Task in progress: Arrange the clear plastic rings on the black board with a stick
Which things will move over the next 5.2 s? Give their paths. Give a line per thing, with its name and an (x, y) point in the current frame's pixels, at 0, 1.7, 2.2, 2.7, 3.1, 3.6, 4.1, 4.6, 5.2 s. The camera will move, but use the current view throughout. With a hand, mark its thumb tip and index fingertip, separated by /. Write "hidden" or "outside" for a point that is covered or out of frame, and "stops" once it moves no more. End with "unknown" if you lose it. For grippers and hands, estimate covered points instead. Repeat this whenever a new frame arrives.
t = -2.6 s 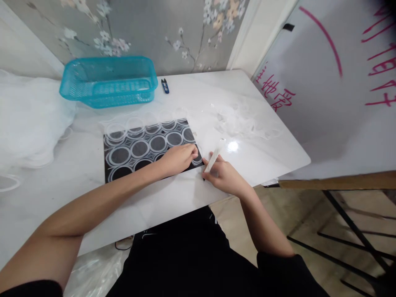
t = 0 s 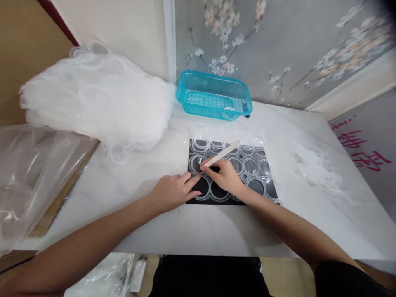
white stick: (221, 155) (248, 165) (243, 180) (284, 132) (266, 170) (264, 167) (262, 171) (277, 144) (284, 174)
right hand: (203, 167)/(201, 167) (224, 170)/(221, 171) (225, 175)/(220, 175) (254, 132)/(249, 133) (242, 169)/(239, 169) (241, 170)/(236, 170) (241, 172)/(236, 172) (259, 144)/(255, 147) (259, 171)/(255, 172)

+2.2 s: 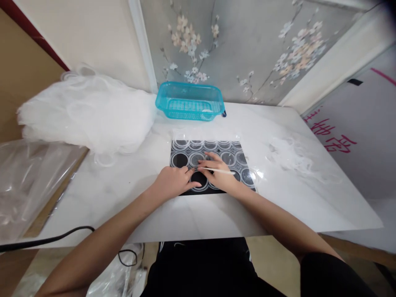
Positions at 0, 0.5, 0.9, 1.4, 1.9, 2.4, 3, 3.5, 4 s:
white stick: (218, 171) (245, 125) (237, 160) (236, 158) (235, 161) (244, 136) (254, 162) (236, 185) (276, 137)
left hand: (199, 185)/(193, 169) (200, 185)/(192, 172) (210, 152)/(205, 152) (209, 183)/(207, 167) (210, 184)/(207, 167) (213, 193)/(207, 167) (233, 187)/(224, 167) (231, 188)/(224, 168) (234, 191)/(224, 168)
right hand: (202, 168)/(198, 169) (222, 128)/(219, 130) (217, 162)/(215, 162) (217, 162)/(214, 163) (217, 164)/(214, 165) (230, 138)/(227, 142) (233, 162)/(231, 164) (229, 171)/(227, 170) (267, 134)/(264, 135)

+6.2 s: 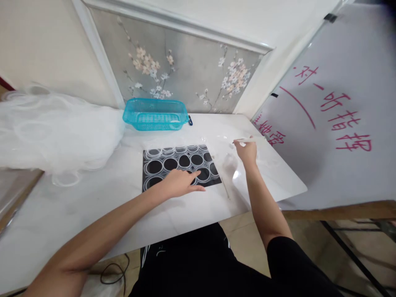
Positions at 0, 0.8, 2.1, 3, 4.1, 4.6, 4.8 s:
white stick: (245, 141) (220, 173) (200, 155) (205, 144) (168, 154) (166, 154) (166, 160)
left hand: (204, 189)/(199, 171) (152, 207)/(147, 212) (181, 172)/(179, 165) (157, 158)/(154, 148) (152, 183)/(149, 176) stops
right hand: (236, 140)/(235, 141) (213, 180)/(216, 183) (188, 168)/(186, 169) (193, 152)/(192, 153) (152, 164)/(152, 164) (151, 165)/(151, 166) (152, 167)/(150, 168)

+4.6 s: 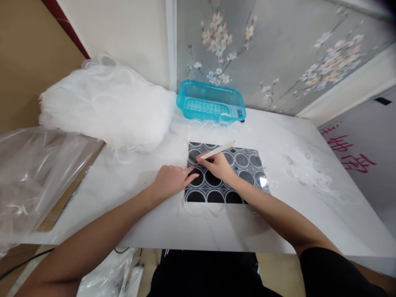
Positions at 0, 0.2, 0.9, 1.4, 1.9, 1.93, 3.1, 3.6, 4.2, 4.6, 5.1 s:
white stick: (217, 151) (216, 158) (237, 157) (237, 159) (256, 127) (263, 125) (254, 160) (240, 181) (280, 163) (270, 165) (256, 178)
translucent plastic disc: (229, 157) (229, 157) (229, 157) (229, 157) (229, 157) (229, 157) (229, 157) (229, 157) (229, 157) (231, 155) (234, 148)
left hand: (196, 176)/(190, 167) (198, 177)/(191, 169) (207, 181)/(200, 165) (210, 188)/(203, 168) (209, 187)/(203, 168) (210, 187)/(203, 168) (227, 181)/(220, 166) (227, 185)/(221, 167) (229, 176)/(220, 167) (232, 157)/(219, 155) (228, 139)/(223, 142)
right hand: (198, 160)/(196, 159) (199, 162)/(196, 162) (217, 159)/(214, 159) (215, 162)/(213, 163) (233, 132)/(228, 134) (237, 131)/(231, 133) (233, 160)/(229, 159) (228, 168)/(224, 163) (257, 155)/(251, 154) (257, 160)/(248, 156) (252, 164)/(243, 159)

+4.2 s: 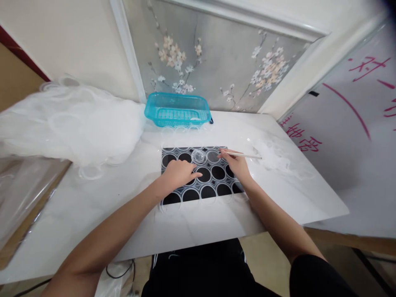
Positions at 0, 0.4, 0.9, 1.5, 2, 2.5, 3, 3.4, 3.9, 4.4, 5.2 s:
white stick: (241, 155) (234, 159) (226, 172) (226, 171) (225, 172) (225, 172) (225, 173) (225, 174) (224, 176) (239, 161) (230, 157)
translucent plastic disc: (198, 156) (201, 155) (202, 148) (204, 150) (209, 153) (201, 148) (200, 147) (199, 146) (205, 138) hidden hidden
left hand: (202, 175)/(194, 168) (203, 157)/(192, 157) (197, 142)/(193, 145) (199, 145)/(195, 151) (202, 155)/(205, 147) (199, 144)/(193, 145) (196, 145)/(190, 147) (195, 145)/(189, 147) (201, 136)/(194, 138) (246, 144)/(238, 136) (210, 181)/(203, 168)
right hand: (222, 151)/(219, 152) (222, 156)/(217, 154) (221, 160)/(214, 157) (221, 161)/(214, 159) (221, 160)/(214, 158) (222, 161)/(216, 161) (222, 163)/(216, 162) (222, 163)/(215, 161) (221, 163)/(216, 161) (231, 152)/(224, 149) (221, 157)/(221, 161)

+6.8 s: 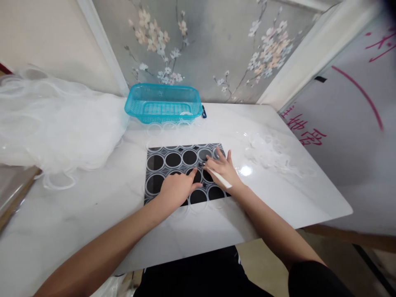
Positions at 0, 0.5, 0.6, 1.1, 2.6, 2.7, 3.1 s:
white stick: (219, 177) (262, 141) (248, 152) (237, 155) (229, 150) (227, 147) (221, 137)
left hand: (201, 186)/(195, 169) (200, 185)/(195, 169) (200, 185)/(195, 169) (205, 184)/(200, 166) (153, 167)/(151, 160) (153, 166)/(151, 159) (156, 161)/(151, 152)
right hand: (206, 169)/(205, 170) (244, 134)/(243, 138) (231, 149)/(232, 152) (226, 155)/(228, 167) (221, 155)/(223, 158) unknown

